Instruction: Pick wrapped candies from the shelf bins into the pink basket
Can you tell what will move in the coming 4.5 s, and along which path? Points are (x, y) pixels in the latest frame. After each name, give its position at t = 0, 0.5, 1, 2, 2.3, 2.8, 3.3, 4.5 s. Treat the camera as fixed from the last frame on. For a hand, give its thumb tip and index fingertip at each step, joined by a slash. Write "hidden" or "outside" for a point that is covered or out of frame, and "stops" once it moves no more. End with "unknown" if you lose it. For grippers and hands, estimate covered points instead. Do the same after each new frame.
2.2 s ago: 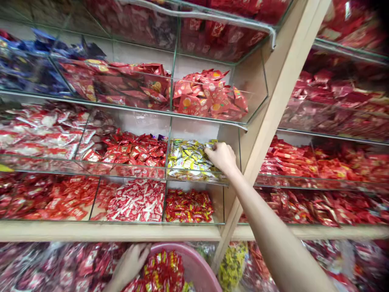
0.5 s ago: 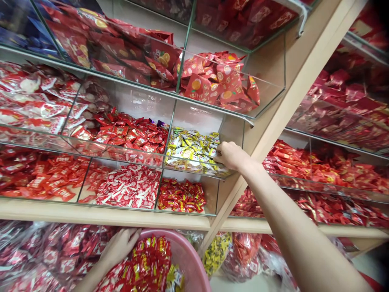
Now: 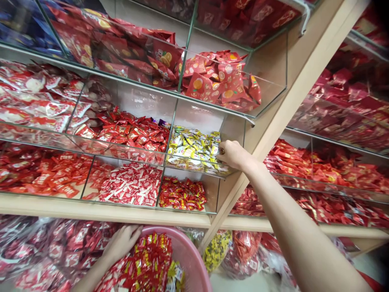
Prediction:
pink plastic basket: (157, 264) (157, 267) (148, 291) outside outside outside outside (153, 283)
handful of yellow-and-white candies: hidden (217, 151) (229, 134) (181, 290) (176, 280) (178, 278) (175, 279) hidden
right hand: (220, 155)/(220, 155) (216, 156)/(218, 155) (223, 143)/(224, 141) (188, 290)/(186, 288) outside outside outside (220, 151)/(217, 150)

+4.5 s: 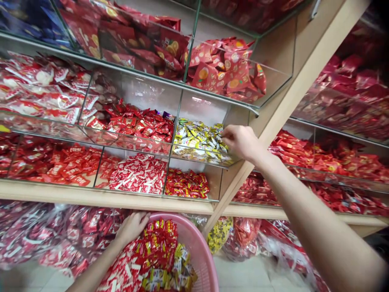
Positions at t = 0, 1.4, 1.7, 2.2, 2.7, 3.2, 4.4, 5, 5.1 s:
pink plastic basket: (161, 261) (163, 246) (163, 245) (164, 248) (162, 253) (152, 286) outside stops
handful of yellow-and-white candies: hidden hidden hidden (219, 141) (219, 140) (229, 131) (189, 248) (186, 255) (185, 250)
right hand: (224, 141)/(221, 140) (219, 142)/(218, 138) (217, 144)/(215, 143) (224, 148)/(217, 145) (223, 149)/(219, 146) (222, 141)/(222, 133) (192, 254)/(191, 239) (194, 263)/(186, 248) (194, 252)/(189, 246)

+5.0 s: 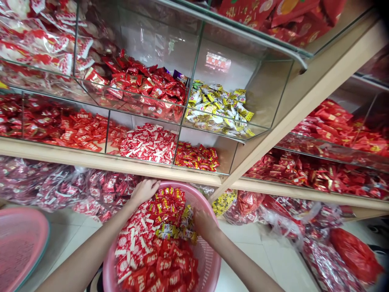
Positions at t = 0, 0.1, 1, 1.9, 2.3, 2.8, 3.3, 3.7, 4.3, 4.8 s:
pink plastic basket: (162, 246) (162, 245) (164, 232) (172, 206) stops
handful of yellow-and-white candies: (192, 216) (191, 212) (188, 209) hidden hidden hidden hidden hidden hidden hidden
right hand: (199, 222)/(192, 211) (199, 215)/(195, 210) (194, 207)/(193, 207) (243, 102)/(239, 107) (235, 105)/(235, 106) (234, 108)/(230, 98) (234, 103)/(231, 93) (234, 100)/(228, 96) (230, 108)/(225, 96) (230, 106)/(227, 94)

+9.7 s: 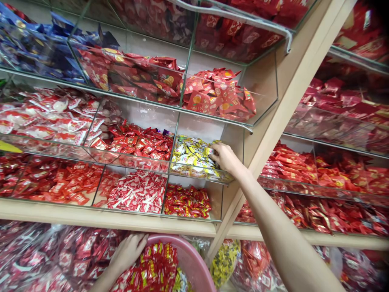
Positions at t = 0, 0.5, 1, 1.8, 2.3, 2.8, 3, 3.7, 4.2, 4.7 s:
pink plastic basket: (164, 268) (164, 270) outside outside outside outside outside stops
handful of yellow-and-white candies: (212, 152) (213, 153) (215, 172) (182, 288) (182, 275) (183, 271) (183, 275) (179, 286) (185, 289) (186, 289)
right hand: (213, 154)/(209, 152) (212, 157)/(211, 157) (214, 178)/(206, 167) outside/(185, 290) (189, 271)/(186, 274) (186, 269)/(187, 267) (186, 274)/(189, 273) (179, 281)/(183, 283) (192, 287)/(194, 291) (194, 289)/(194, 291)

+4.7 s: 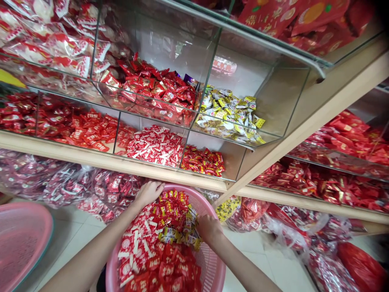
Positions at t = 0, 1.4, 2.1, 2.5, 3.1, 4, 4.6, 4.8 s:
pink plastic basket: (166, 247) (179, 204) (179, 202) (179, 201) (180, 200) (179, 204) stops
right hand: (202, 222)/(201, 222) (263, 107)/(255, 104) (243, 122)/(240, 116) (242, 120)/(239, 118) (241, 120)/(247, 117) (240, 124)/(244, 122) (243, 125)/(241, 116) (243, 126)/(239, 119)

